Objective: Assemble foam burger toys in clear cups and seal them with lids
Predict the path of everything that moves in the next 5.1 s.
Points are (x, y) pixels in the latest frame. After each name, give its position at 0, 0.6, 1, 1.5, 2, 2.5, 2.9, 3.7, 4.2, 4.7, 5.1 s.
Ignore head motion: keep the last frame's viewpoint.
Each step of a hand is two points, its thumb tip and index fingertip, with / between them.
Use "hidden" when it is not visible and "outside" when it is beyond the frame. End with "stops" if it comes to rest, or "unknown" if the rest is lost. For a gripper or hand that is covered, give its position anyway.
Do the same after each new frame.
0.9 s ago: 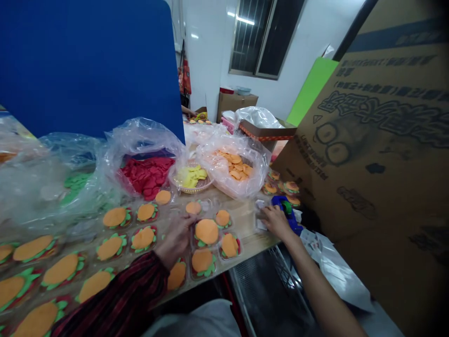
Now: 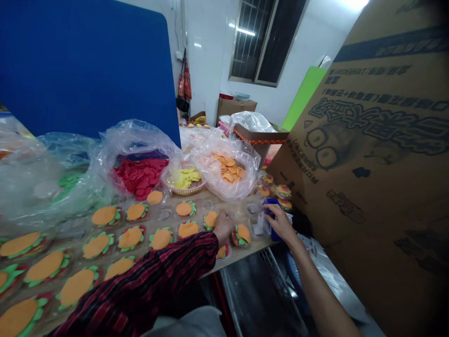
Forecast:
clear cup with foam burger: (223, 236) (241, 238) (241, 238) (241, 238) (241, 238) hidden hidden hidden hidden hidden hidden
clear plastic cup with hinged lid: (260, 222) (219, 218) (191, 212) (182, 209) (150, 223) (141, 224) (143, 220) (89, 235) (86, 227) (64, 242) (20, 262)
orange foam bottom bun: hidden hidden hidden (189, 197) (150, 221) (141, 223) (140, 222) (88, 238) (86, 229) hidden hidden
yellow foam cheese slice: hidden hidden hidden hidden hidden hidden (141, 213) (88, 230) (85, 223) hidden hidden
red foam tomato slice: hidden hidden hidden hidden hidden hidden hidden hidden hidden (47, 240) (3, 262)
orange foam top bun: (223, 233) (241, 235) (241, 235) (241, 235) hidden hidden hidden hidden hidden hidden hidden
right hand: (266, 213)/(261, 208) (228, 195)/(219, 189) (228, 175)/(227, 175) (193, 186)/(195, 186) (178, 179)/(178, 182) (186, 169)/(185, 170) (146, 203)/(149, 200) unknown

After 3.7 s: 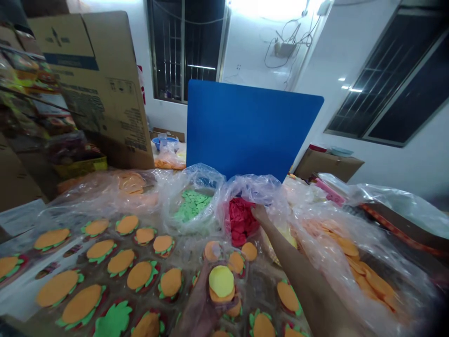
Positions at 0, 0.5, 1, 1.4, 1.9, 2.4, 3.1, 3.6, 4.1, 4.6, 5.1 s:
clear plastic cup with hinged lid: (222, 287) (217, 272) (204, 277) (181, 279) (159, 271) (149, 260) (155, 243) (183, 265) (216, 291) (219, 291) (226, 293)
orange foam bottom bun: (222, 291) (217, 274) hidden hidden hidden hidden hidden hidden hidden hidden hidden
yellow foam cheese slice: (222, 280) (217, 265) hidden hidden hidden hidden hidden hidden hidden hidden hidden
red foam tomato slice: hidden hidden (200, 275) (174, 277) (155, 266) (145, 255) (152, 238) (178, 272) (215, 299) (219, 300) hidden
green foam lettuce leaf: hidden hidden hidden hidden hidden hidden (174, 202) (180, 258) (216, 283) (220, 282) hidden
orange foam top bun: (249, 251) (249, 251) (249, 251) (249, 251) (249, 251) (249, 251) (249, 251) (249, 251) (250, 250) (241, 255) (225, 282)
left hand: (215, 261)/(225, 268) (209, 248)/(221, 254) (189, 253)/(205, 255) (166, 258)/(177, 257) (146, 251)/(159, 249) (138, 243)/(146, 246) (144, 225)/(154, 228) (172, 243)/(181, 246) (206, 266)/(216, 271) (209, 265)/(220, 269) (216, 268)/(229, 273)

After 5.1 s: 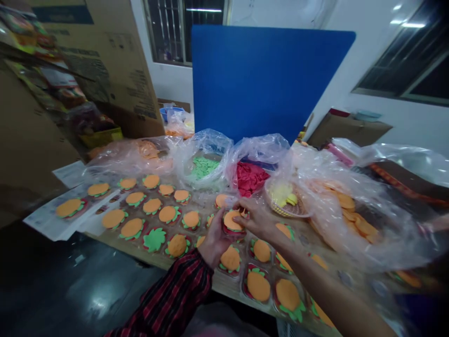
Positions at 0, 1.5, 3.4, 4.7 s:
clear plastic cup with hinged lid: (234, 224) (268, 226) (268, 226) hidden
orange foam top bun: (234, 220) (269, 224) (269, 224) hidden
clear plastic cup with hinged lid: hidden (398, 300) (305, 244) (271, 231)
left hand: (226, 208)/(236, 210) (265, 208)/(260, 198) (302, 220)/(312, 232) (265, 207)/(274, 221)
right hand: (237, 216)/(236, 212) (421, 321)/(397, 309) (361, 201)/(365, 206) (292, 191)/(292, 192)

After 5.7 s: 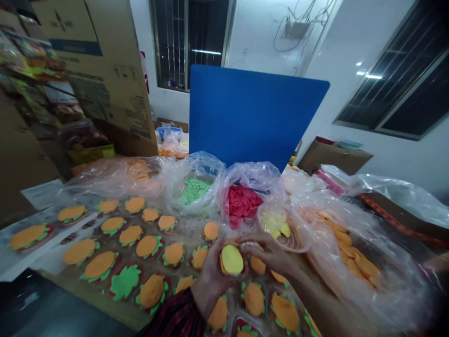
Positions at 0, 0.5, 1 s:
clear plastic cup with hinged lid: (232, 262) (216, 258) (215, 253)
orange foam bottom bun: (227, 264) (212, 260) (211, 254)
yellow foam cheese slice: (232, 259) (217, 256) (216, 250)
left hand: (226, 234)/(236, 244) (211, 232)/(221, 243) (211, 229)/(218, 238)

